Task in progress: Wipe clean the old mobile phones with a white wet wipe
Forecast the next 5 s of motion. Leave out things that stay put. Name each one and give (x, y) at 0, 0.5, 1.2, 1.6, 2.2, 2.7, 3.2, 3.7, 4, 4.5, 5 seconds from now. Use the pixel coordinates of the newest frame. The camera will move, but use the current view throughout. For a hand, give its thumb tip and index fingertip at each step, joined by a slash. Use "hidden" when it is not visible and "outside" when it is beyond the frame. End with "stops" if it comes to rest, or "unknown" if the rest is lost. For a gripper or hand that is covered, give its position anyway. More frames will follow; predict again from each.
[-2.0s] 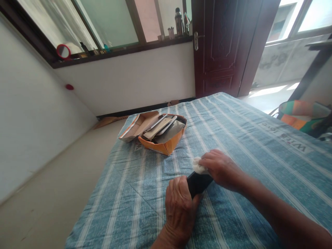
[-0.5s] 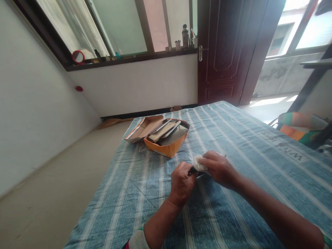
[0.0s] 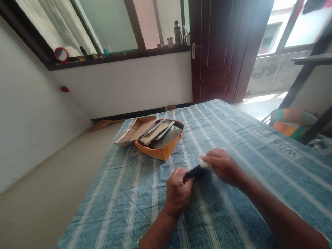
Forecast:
black smartphone: (197, 172) (201, 168) (206, 168) (197, 179) (192, 173) (188, 171) (174, 170) (176, 178) (185, 184) (188, 183) (193, 178)
white wet wipe: (204, 163) (218, 155) (218, 150) (187, 163) (199, 160) (202, 171) (188, 174) (186, 171) (196, 173) (196, 172) (204, 165)
left hand: (191, 176)/(192, 179) (191, 175)/(192, 178) (195, 178)/(196, 179) (189, 173)/(188, 174) (185, 173)/(185, 172) (181, 171)/(181, 169) (184, 176)/(176, 166) (174, 183)/(166, 176) (184, 191)/(181, 186) (185, 189)/(186, 185) (186, 188)/(187, 185)
right hand: (208, 161)/(201, 162) (216, 153)/(211, 151) (221, 150)/(214, 149) (195, 162)/(187, 164) (202, 160)/(196, 158) (199, 168)/(194, 167) (195, 180)/(187, 177) (194, 173)/(189, 171) (204, 170)/(202, 176) (203, 174)/(198, 173) (213, 167)/(204, 163)

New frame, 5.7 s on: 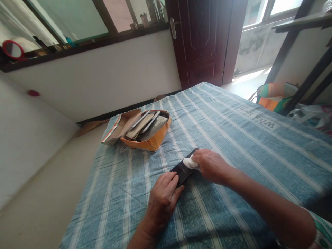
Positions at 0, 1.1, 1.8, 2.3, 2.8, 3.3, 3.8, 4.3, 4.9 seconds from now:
black smartphone: (184, 170) (187, 167) (186, 159) (180, 156) (178, 158) (181, 148) (184, 139) (184, 126) (188, 118)
white wet wipe: (190, 163) (195, 150) (197, 140) (197, 140) (199, 153) (195, 161) (204, 167) (219, 137) (219, 137)
left hand: (180, 186)/(181, 178) (181, 186)/(181, 178) (174, 175)/(175, 169) (167, 167)/(168, 165) (165, 168)/(168, 168) (170, 160)/(172, 162) (174, 146)/(176, 146) (178, 129)/(178, 130) (184, 119)/(184, 121)
right hand: (198, 164)/(196, 169) (201, 151)/(198, 155) (201, 143)/(196, 147) (196, 139)/(191, 135) (193, 140)/(191, 144) (190, 153)/(191, 157) (197, 159)/(201, 165) (217, 132)/(212, 134) (216, 132)/(210, 132)

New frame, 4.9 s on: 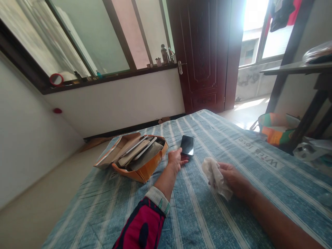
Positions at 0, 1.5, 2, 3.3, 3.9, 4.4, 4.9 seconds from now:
white wet wipe: (216, 177) (194, 196) (191, 203) (189, 207) (203, 182) (202, 175) (187, 172)
white-backed smartphone: (135, 146) (135, 146) (135, 146) (120, 146) (169, 197) (175, 199) (176, 204)
left hand: (182, 147)/(183, 149) (186, 186)/(185, 192) (144, 176)/(148, 175) (108, 148)/(109, 149) (155, 203)/(162, 199) (162, 210)/(168, 203) (164, 216)/(170, 216)
right hand: (212, 170)/(206, 168) (184, 185)/(181, 186) (180, 193)/(179, 187) (180, 196)/(177, 192) (196, 174)/(195, 170) (202, 166)/(198, 161) (190, 178)/(183, 173)

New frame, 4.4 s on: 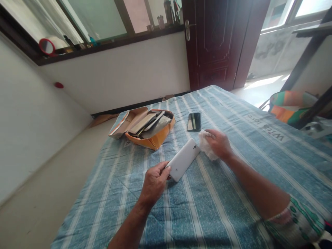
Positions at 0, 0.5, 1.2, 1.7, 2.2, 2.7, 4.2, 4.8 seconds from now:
white wet wipe: (206, 144) (194, 139) (190, 152) (196, 146) (214, 156) (210, 150) (201, 163) (212, 166)
white-backed smartphone: (183, 160) (184, 162) (173, 172) (183, 169) (195, 171) stops
left hand: (172, 167)/(175, 164) (174, 170)/(178, 172) (176, 174)/(178, 178) (179, 179)/(181, 182) (191, 192)/(193, 197) (194, 197)/(185, 177) (193, 191)/(181, 169) (194, 192)/(183, 168)
right hand: (207, 136)/(203, 132) (197, 144)/(190, 140) (179, 170)/(174, 167) (197, 158)/(188, 156) (210, 149)/(206, 145) (212, 150)/(204, 147) (198, 178)/(191, 174) (214, 172)/(209, 162)

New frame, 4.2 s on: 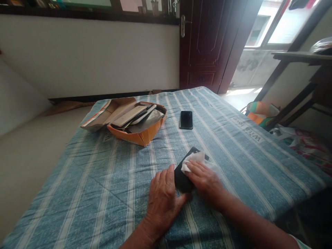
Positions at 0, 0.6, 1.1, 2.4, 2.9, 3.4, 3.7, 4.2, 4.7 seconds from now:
white wet wipe: (194, 161) (204, 163) (209, 185) (196, 178) (197, 174) (198, 170) (198, 168) (189, 166) (184, 162)
white-backed smartphone: (187, 172) (188, 171) (191, 173) (196, 190) stops
yellow spray bottle with orange nozzle: hidden hidden hidden (264, 219) (278, 229) outside (276, 246) (249, 206) (247, 219)
left hand: (184, 190)/(174, 167) (186, 190)/(176, 167) (187, 187)/(178, 167) (189, 172)/(187, 164) unknown
right hand: (191, 176)/(183, 172) (207, 169)/(202, 160) (209, 181)/(205, 176) (283, 224)/(281, 217) unknown

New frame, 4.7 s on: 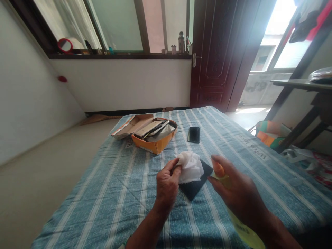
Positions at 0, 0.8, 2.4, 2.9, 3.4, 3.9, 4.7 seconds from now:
white wet wipe: (190, 167) (189, 167) (192, 173) (195, 180) (194, 185) (196, 188) (207, 165)
white-backed smartphone: (196, 183) (196, 183) (196, 183) (196, 183) (196, 183) (196, 183) (194, 175)
yellow spray bottle with orange nozzle: (237, 211) (243, 203) (294, 164) (294, 167) stops
left hand: (182, 166)/(181, 158) (180, 164)/(178, 158) (185, 167)/(181, 162) (190, 170)/(187, 165) (189, 172)/(188, 167) (192, 178)/(197, 173) (192, 192)/(186, 174)
right hand: (214, 177)/(212, 159) (220, 171)/(220, 151) (305, 153)/outside (199, 177)/(195, 162) (194, 175)/(192, 173) (193, 178)/(193, 169) (207, 169)/(202, 171)

